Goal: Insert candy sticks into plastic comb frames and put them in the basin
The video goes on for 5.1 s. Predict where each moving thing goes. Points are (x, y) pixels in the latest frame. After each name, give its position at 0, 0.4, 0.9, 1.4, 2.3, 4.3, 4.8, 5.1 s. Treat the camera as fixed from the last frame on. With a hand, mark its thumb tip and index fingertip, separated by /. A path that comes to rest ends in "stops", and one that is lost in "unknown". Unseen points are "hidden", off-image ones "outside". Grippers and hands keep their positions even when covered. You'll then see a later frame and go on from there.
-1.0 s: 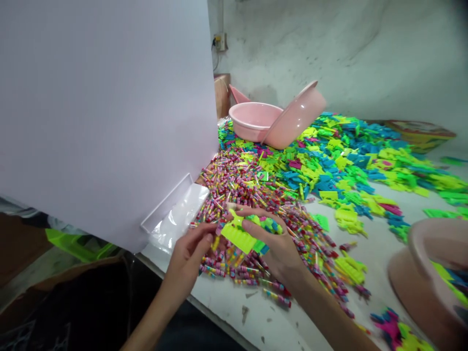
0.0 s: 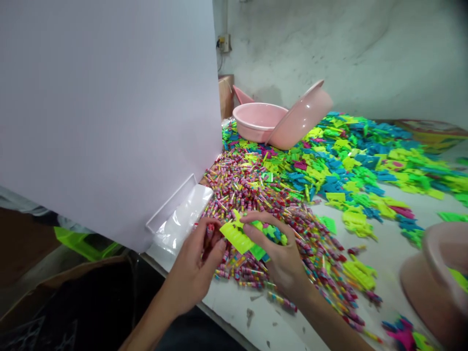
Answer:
yellow plastic comb frame: (238, 235) (235, 238) (232, 236) (230, 246) (227, 241) hidden hidden hidden
bunch of green and blue comb frames: (269, 239) (269, 246) (265, 247) (262, 257) (251, 247) hidden hidden hidden
pile of candy sticks: (260, 210) (260, 210) (260, 210) (260, 210) (260, 210) (235, 188) (227, 177) (246, 193)
left hand: (222, 240)/(222, 232) (238, 259)/(227, 229) (240, 254)/(221, 223) (240, 268)/(216, 238) (234, 259)/(223, 246) (230, 216)/(229, 198) (240, 196)/(232, 175) (238, 176)/(230, 161)
right hand: (242, 226)/(241, 223) (243, 232)/(240, 230) (241, 235)/(238, 233) (240, 241)/(236, 239) (231, 233)/(231, 229) (197, 223)/(193, 213) unknown

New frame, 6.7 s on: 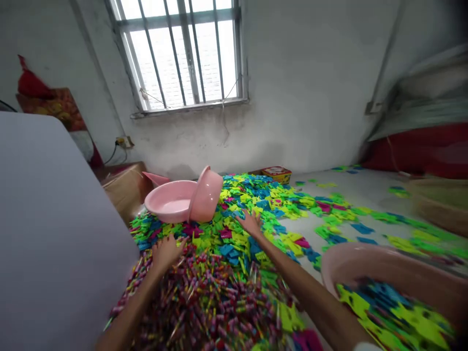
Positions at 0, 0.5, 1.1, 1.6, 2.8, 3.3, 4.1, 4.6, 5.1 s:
pile of candy sticks: (205, 302) (205, 302) (194, 350) outside stops
right hand: (235, 215)/(242, 212) (236, 227)/(240, 222) (247, 263)/(243, 258) outside outside outside outside outside outside

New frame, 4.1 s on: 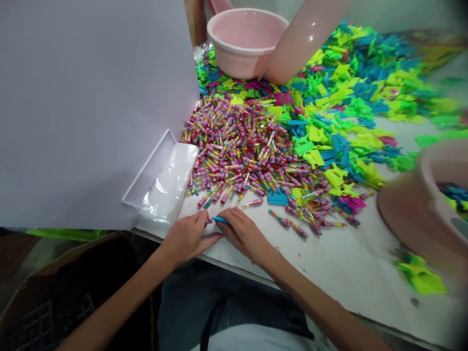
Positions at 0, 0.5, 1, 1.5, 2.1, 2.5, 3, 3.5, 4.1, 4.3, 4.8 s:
blue plastic comb frame: (221, 220) (222, 221) (222, 219) (223, 218) (219, 228) (208, 235) (204, 231) (205, 226) (289, 194) (302, 191) (297, 190)
handful of candy sticks: (208, 220) (209, 216) (209, 215) (211, 214) (204, 217) (199, 219) (190, 223) (192, 226) (194, 214) (194, 210) (196, 201)
left hand: (220, 233)/(208, 226) (216, 226)/(206, 218) (218, 227)/(206, 216) (219, 229)/(204, 213) (213, 239)/(207, 214) (201, 245)/(194, 226) (203, 243)/(188, 224) (204, 241)/(192, 231) (203, 200)/(208, 201) (210, 200)/(208, 193) (210, 198)/(207, 196)
right hand: (219, 224)/(214, 223) (220, 224)/(215, 222) (219, 224)/(217, 224) (221, 223)/(219, 223) (213, 228)/(215, 231) (200, 237)/(206, 242) (192, 228)/(199, 230) (192, 224)/(202, 227) (277, 187)/(266, 181) (286, 185)/(288, 180) (288, 191)/(289, 182)

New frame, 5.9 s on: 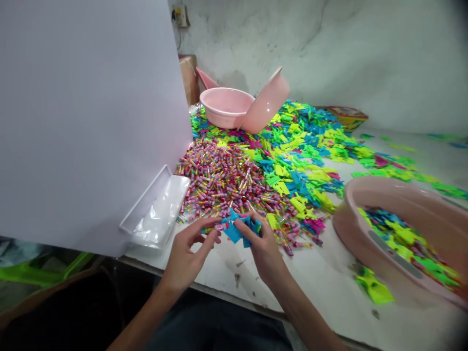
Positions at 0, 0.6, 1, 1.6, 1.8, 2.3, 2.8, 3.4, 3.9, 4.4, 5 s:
blue plastic comb frame: (252, 231) (250, 236) (247, 239) (243, 244) (242, 246) (238, 245) (236, 242) (247, 242) (319, 227) (301, 235) (269, 249)
blue plastic comb frame: (233, 228) (227, 233) (224, 235) (221, 238) (219, 239) (218, 238) (225, 230) (239, 248) (319, 227) (301, 235) (269, 249)
magenta plastic comb frame: (315, 225) (315, 225) (315, 225) (315, 225) (315, 225) (315, 225) (315, 225) (315, 225) (315, 225) (290, 228) (249, 231)
handful of candy sticks: (215, 228) (207, 227) (205, 231) (205, 230) (204, 231) (206, 239) (202, 237) (228, 261) (228, 242) (228, 228) (230, 229)
left hand: (217, 230)/(219, 220) (208, 228)/(213, 235) (210, 234)/(213, 232) (225, 251)/(208, 233) (224, 253)/(208, 235) (221, 252)/(210, 243) (208, 240)/(211, 236) (234, 266)/(237, 253) (232, 232)/(234, 219) (232, 229)/(234, 220) (237, 232)/(238, 227)
right hand: (237, 221)/(242, 223) (234, 227)/(241, 230) (231, 230)/(237, 234) (227, 232)/(232, 238) (226, 234)/(230, 240) (223, 233)/(229, 239) (242, 219)/(230, 222) (246, 231)/(242, 217) (309, 224)/(307, 213) unknown

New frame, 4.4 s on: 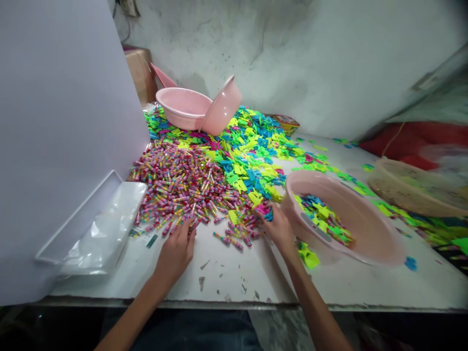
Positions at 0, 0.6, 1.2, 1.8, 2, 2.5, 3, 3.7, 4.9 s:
blue plastic comb frame: (254, 227) (226, 245) (218, 244) (220, 248) (219, 252) (214, 259) (209, 268) (202, 262) (212, 247)
blue plastic comb frame: (254, 227) (226, 245) (218, 244) (220, 248) (219, 252) (214, 259) (209, 268) (202, 262) (212, 247)
magenta plastic comb frame: (242, 223) (201, 234) (192, 244) (184, 248) (183, 252) (179, 255) (177, 261) (173, 259) (191, 246)
handful of candy sticks: (190, 232) (188, 234) (183, 249) (169, 250) (170, 249) (168, 253) (169, 253) (167, 253) (190, 264)
left hand: (194, 232)/(196, 223) (195, 235)/(197, 229) (187, 255)/(194, 236) (197, 260)/(177, 253) (198, 265)/(174, 254) (190, 265)/(169, 261) (183, 270)/(165, 260) (178, 270)/(163, 263) (202, 257)/(197, 265)

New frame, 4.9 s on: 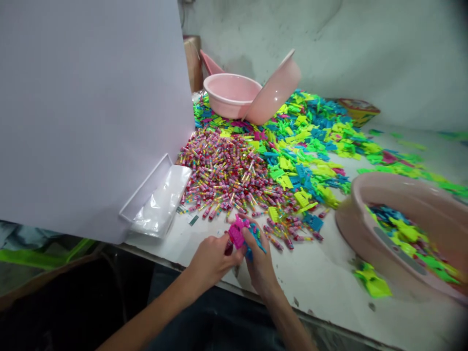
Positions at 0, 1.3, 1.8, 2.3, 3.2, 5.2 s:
blue plastic comb frame: (254, 239) (284, 210) (279, 201) (256, 216) (255, 229) (267, 238)
blue plastic comb frame: (254, 239) (284, 210) (279, 201) (256, 216) (255, 229) (267, 238)
magenta plastic comb frame: (237, 233) hidden hidden (246, 214) (242, 242) (265, 223)
yellow plastic comb frame: (273, 214) (273, 214) (255, 198) (230, 205) (232, 222) (258, 222)
handful of candy sticks: (228, 249) (202, 215) (220, 212) (214, 222) (209, 223) (241, 243)
left hand: (242, 246)/(234, 252) (211, 214)/(208, 210) (229, 213)/(228, 206) (221, 202)/(219, 208) (219, 222)/(218, 229) (242, 247)/(246, 241)
right hand: (242, 228)/(242, 216) (279, 213)/(285, 208) (264, 197)/(262, 194) (238, 210)/(239, 198) (234, 218)/(239, 213) (252, 227)/(260, 210)

